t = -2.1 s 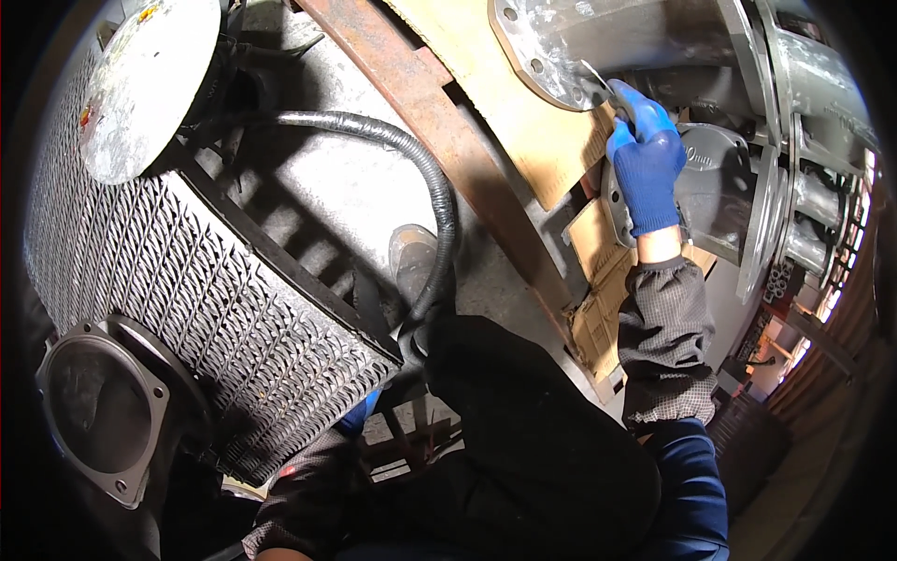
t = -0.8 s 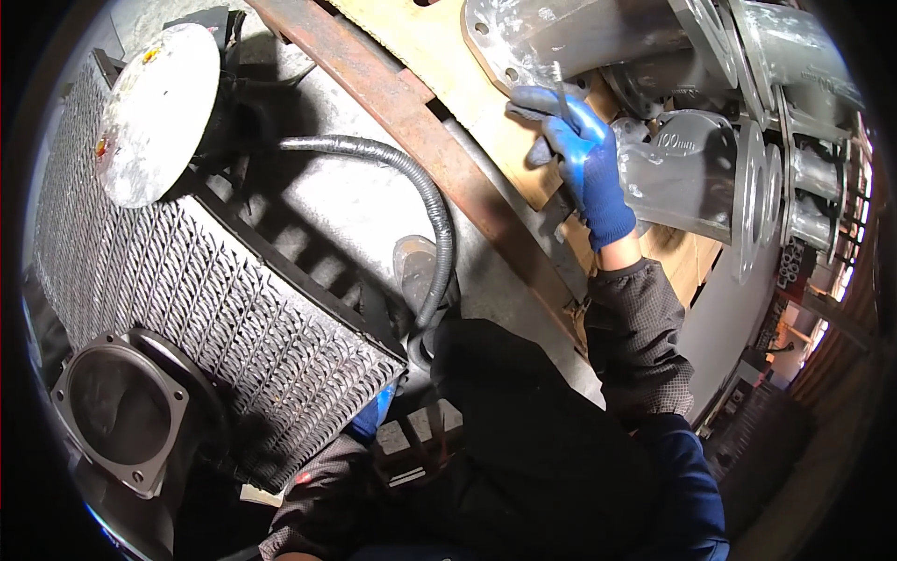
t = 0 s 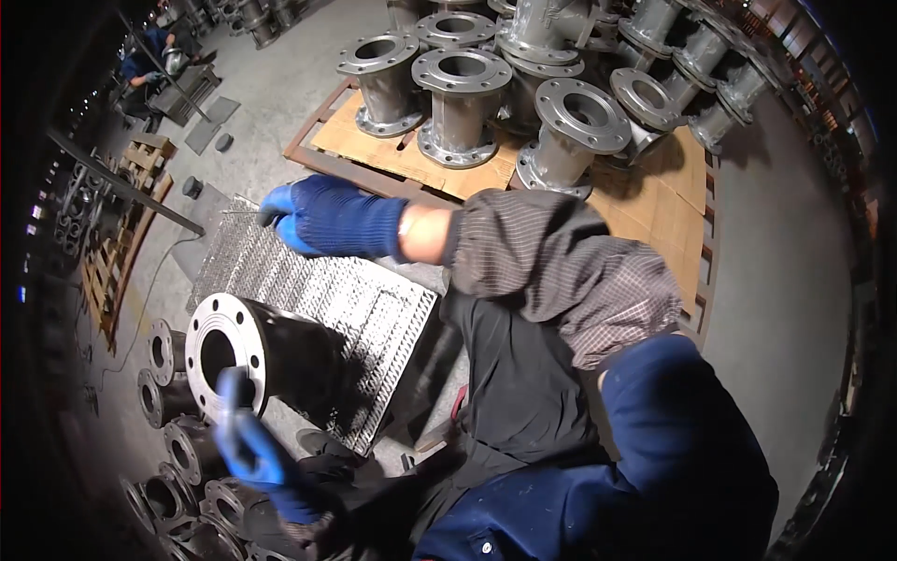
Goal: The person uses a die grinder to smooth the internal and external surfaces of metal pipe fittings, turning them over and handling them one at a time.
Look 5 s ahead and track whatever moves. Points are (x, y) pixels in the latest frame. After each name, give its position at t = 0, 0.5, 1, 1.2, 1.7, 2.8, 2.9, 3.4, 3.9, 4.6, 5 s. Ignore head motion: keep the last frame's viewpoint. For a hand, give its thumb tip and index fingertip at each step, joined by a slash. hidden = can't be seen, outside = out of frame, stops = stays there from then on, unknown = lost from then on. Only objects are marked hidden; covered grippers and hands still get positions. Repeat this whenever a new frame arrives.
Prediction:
gray flanged pipe fitting: (264, 359) (258, 376) (263, 354) (259, 286) (395, 10) (464, 12) (450, 8) stops
thin metal scraper: (252, 212) (255, 317) (257, 277) (281, 194) (493, 24) (503, 59) (489, 64) (384, 88) (295, 226) (346, 319) (358, 312)
left hand: (238, 411)/(228, 380) (204, 410)/(206, 387) (199, 386)/(201, 364) (193, 311)/(197, 288) outside outside (398, 10)/outside (309, 240)/(321, 188) outside/(262, 544) (341, 510)/(339, 510) (203, 418)/(202, 420)
right hand: (280, 225)/(268, 224) (247, 320)/(260, 328) (249, 273)/(250, 290) (269, 194)/(269, 212) (446, 31)/(468, 5) (477, 54)/(472, 47) (468, 59)/(467, 51) (362, 97)/(362, 85) (281, 249)/(276, 256) (345, 319)/(333, 306) (343, 311)/(318, 290)

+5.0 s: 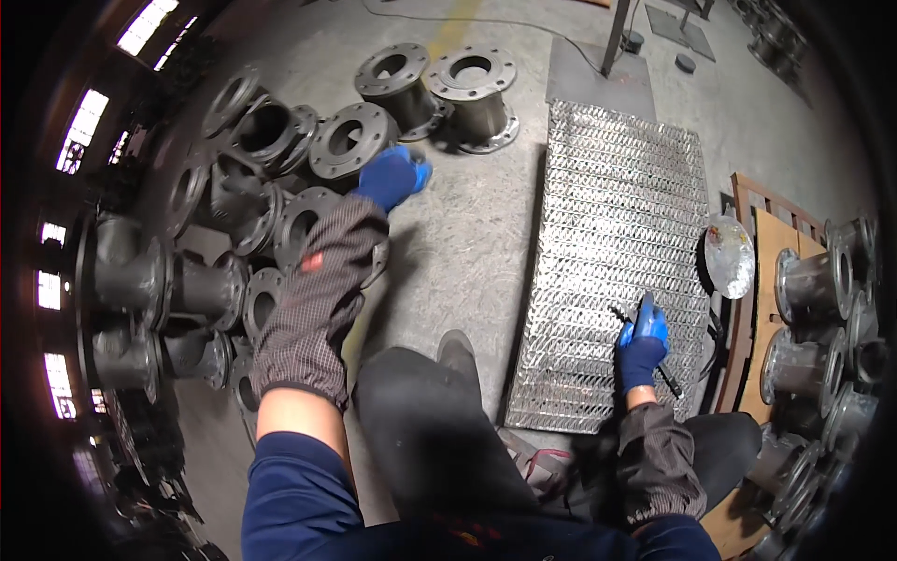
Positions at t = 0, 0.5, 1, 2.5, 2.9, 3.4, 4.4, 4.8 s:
gray flanged pipe fitting: (474, 98) (475, 102) (465, 211) (509, 327) (577, 310) (612, 350) (666, 398) (667, 390)
thin metal scraper: (642, 345) (641, 342) (638, 342) (653, 378) (693, 353) (747, 359) (773, 399) (788, 400)
left hand: (431, 165)/(423, 159) (466, 99)/(471, 70) (475, 258)/(465, 222) (425, 237)/(432, 229) (540, 204)/(552, 226) (603, 272)/(595, 268) (724, 360)/(752, 340) (740, 359)/(761, 335)
right hand: (635, 324)/(652, 292) (638, 329)/(652, 295) (630, 323)/(648, 291) (618, 367)/(604, 377) (670, 361)/(655, 364) (727, 356)/(719, 331) (762, 417)/(767, 376) (774, 422)/(768, 391)

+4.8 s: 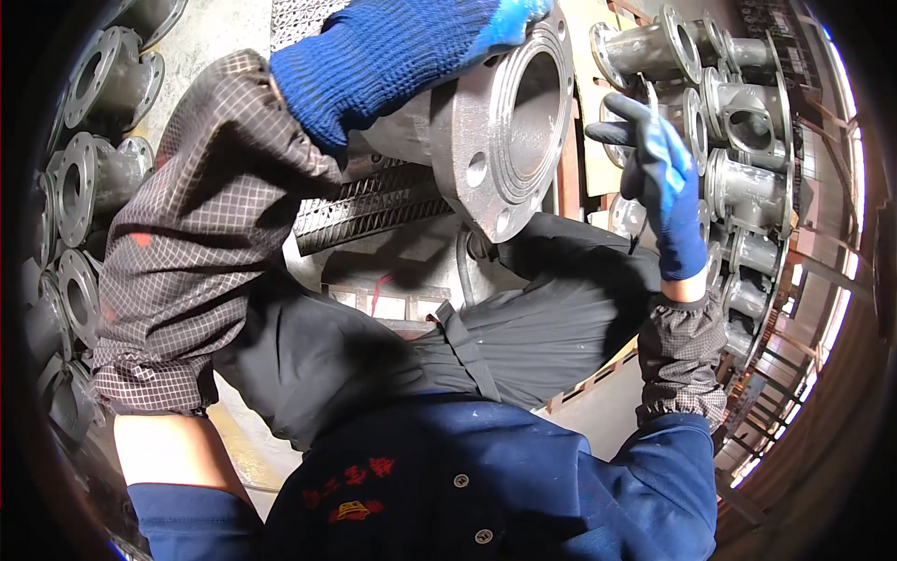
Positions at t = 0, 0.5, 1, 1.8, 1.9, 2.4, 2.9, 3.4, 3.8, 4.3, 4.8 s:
gray flanged pipe fitting: (462, 119) (455, 117) (462, 135) (464, 133) (470, 131) (390, 158) (310, 131) (297, 108) (316, 83) (299, 50) (273, 98)
thin metal scraper: (653, 109) (631, 185) (650, 184) (645, 193) (657, 173) (570, 100) (475, 111) (419, 108) (533, 62) (417, 109) (416, 135)
left hand: (546, 34)/(569, 8) (549, 36)/(571, 7) (558, 55)/(580, 25) (575, 56)/(595, 31) (577, 55)/(596, 31) (374, 22)/outside (208, 16)/outside (293, 161)/(210, 60) (281, 158)/(197, 36) (234, 32)/outside (182, 121)/(158, 55)
right hand: (644, 135)/(617, 106) (627, 180)/(615, 139) (598, 158)/(581, 125) (600, 165)/(587, 142) (623, 145)/(612, 116) (520, 135)/(510, 99) (442, 83)/(421, 56) (391, 31)/(365, 65) (526, 13)/(491, 7) (421, 40)/(397, 43) (410, 60)/(383, 66)

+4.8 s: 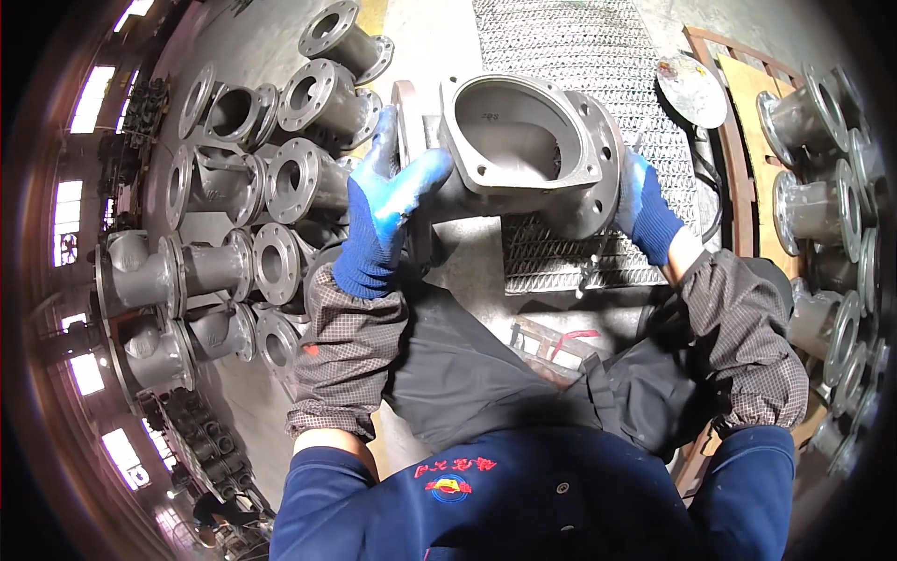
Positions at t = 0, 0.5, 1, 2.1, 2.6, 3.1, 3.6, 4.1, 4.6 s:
gray flanged pipe fitting: (505, 161) (529, 179) (531, 157) (561, 146) (522, 139) (541, 132) (551, 127) (557, 129) (584, 146)
thin metal scraper: (617, 210) (614, 263) (614, 244) (731, 177) (699, 164) (707, 179) (694, 173) (704, 230) (785, 284)
die grinder with black hose: hidden hidden hidden hidden (707, 157) (707, 157) (705, 164) (714, 243) (765, 228)
left hand: (438, 165)/(410, 107) (436, 139)/(433, 90) (443, 115)/(449, 84) (511, 139)/(467, 53) (426, 162)/(382, 100) (459, 158)/(411, 89) (470, 133)/(435, 62) (477, 115)/(450, 54) (513, 121)/(514, 52)
right hand: (612, 143)/(590, 145) (610, 174)/(603, 152) (631, 128)/(612, 127) (733, 165)/(722, 170) (709, 176)/(715, 173) (707, 185)/(712, 181) (705, 190)/(707, 186) (701, 225)/(698, 231) (745, 269)/(741, 271)

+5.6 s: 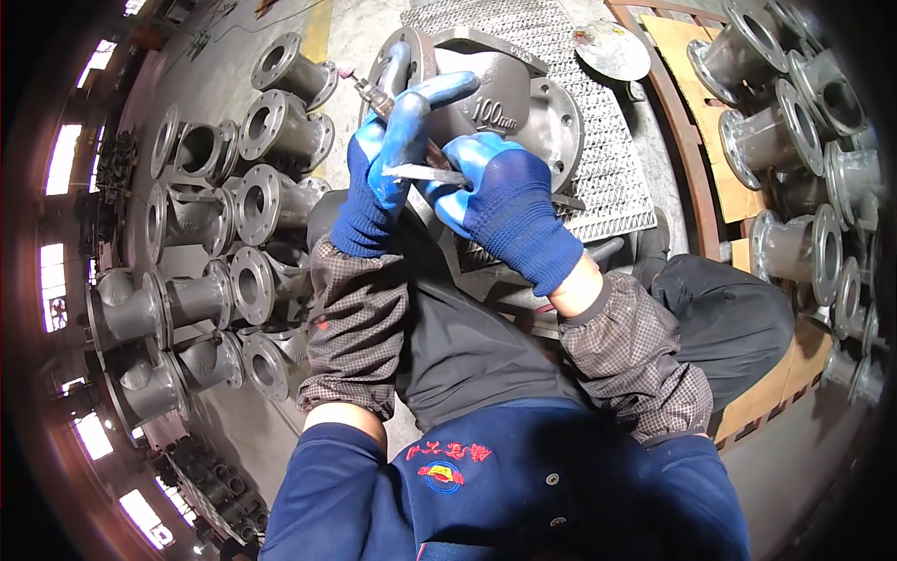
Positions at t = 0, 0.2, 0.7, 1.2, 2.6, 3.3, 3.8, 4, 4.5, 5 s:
gray flanged pipe fitting: (479, 109) (492, 109) (483, 103) (481, 102) (443, 173) (474, 148) (479, 134) (473, 134) (473, 128) (480, 128)
thin metal scraper: (462, 180) (473, 269) (542, 193) (528, 180) (591, 127) (614, 104) (636, 127) (616, 132) (537, 155) (540, 161)
die grinder with black hose: (399, 123) (412, 129) (500, 157) (496, 152) (558, 110) (587, 102) (612, 123) (601, 109) (476, 128) (476, 141)
left hand: (411, 97)/(456, 86) (395, 85)/(454, 76) (407, 81)/(407, 48) (397, 82)/(398, 52) (343, 156)/(337, 131) (371, 127)/(372, 75) (445, 170)/(411, 85) (442, 163)/(390, 79) (443, 159)/(395, 70) (436, 161)/(395, 78)
right hand: (425, 187)/(444, 167) (446, 187)/(406, 194) (510, 185)/(496, 182) (505, 181)/(497, 178) (566, 126)/(550, 122) (585, 106)/(570, 110) (605, 129)/(599, 124) (600, 137)/(595, 107) (514, 160)/(499, 130) (513, 181)/(502, 153)

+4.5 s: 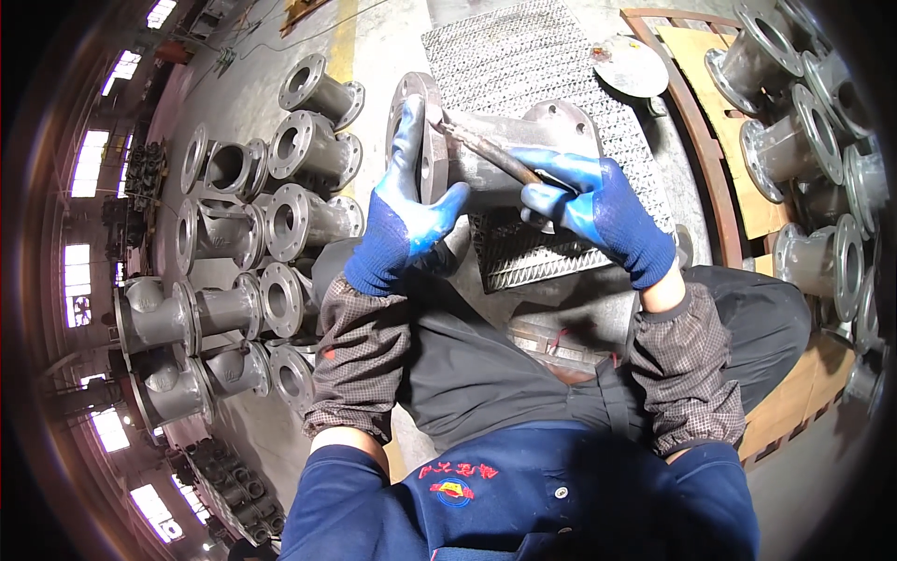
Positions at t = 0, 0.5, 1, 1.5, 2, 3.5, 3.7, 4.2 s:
thin metal scraper: (554, 180) (556, 186) (552, 169) (538, 171) (524, 173) (484, 146) (476, 144) (483, 154)
die grinder with black hose: (493, 154) (494, 167) (496, 141) (410, 200) (417, 203) stops
left hand: (462, 185)/(413, 98) (457, 186)/(414, 105) (468, 194)/(419, 114) (428, 180)/(422, 139) (435, 182)/(430, 136) (442, 186)/(435, 134) (437, 190)/(432, 146) (446, 181)/(439, 119)
right hand: (530, 186)/(516, 156) (530, 206)/(520, 178) (523, 181)/(511, 147) (506, 194)/(486, 162) (510, 156)/(484, 143) (523, 175)/(488, 138) (523, 182)/(488, 146) (520, 171)/(483, 134)

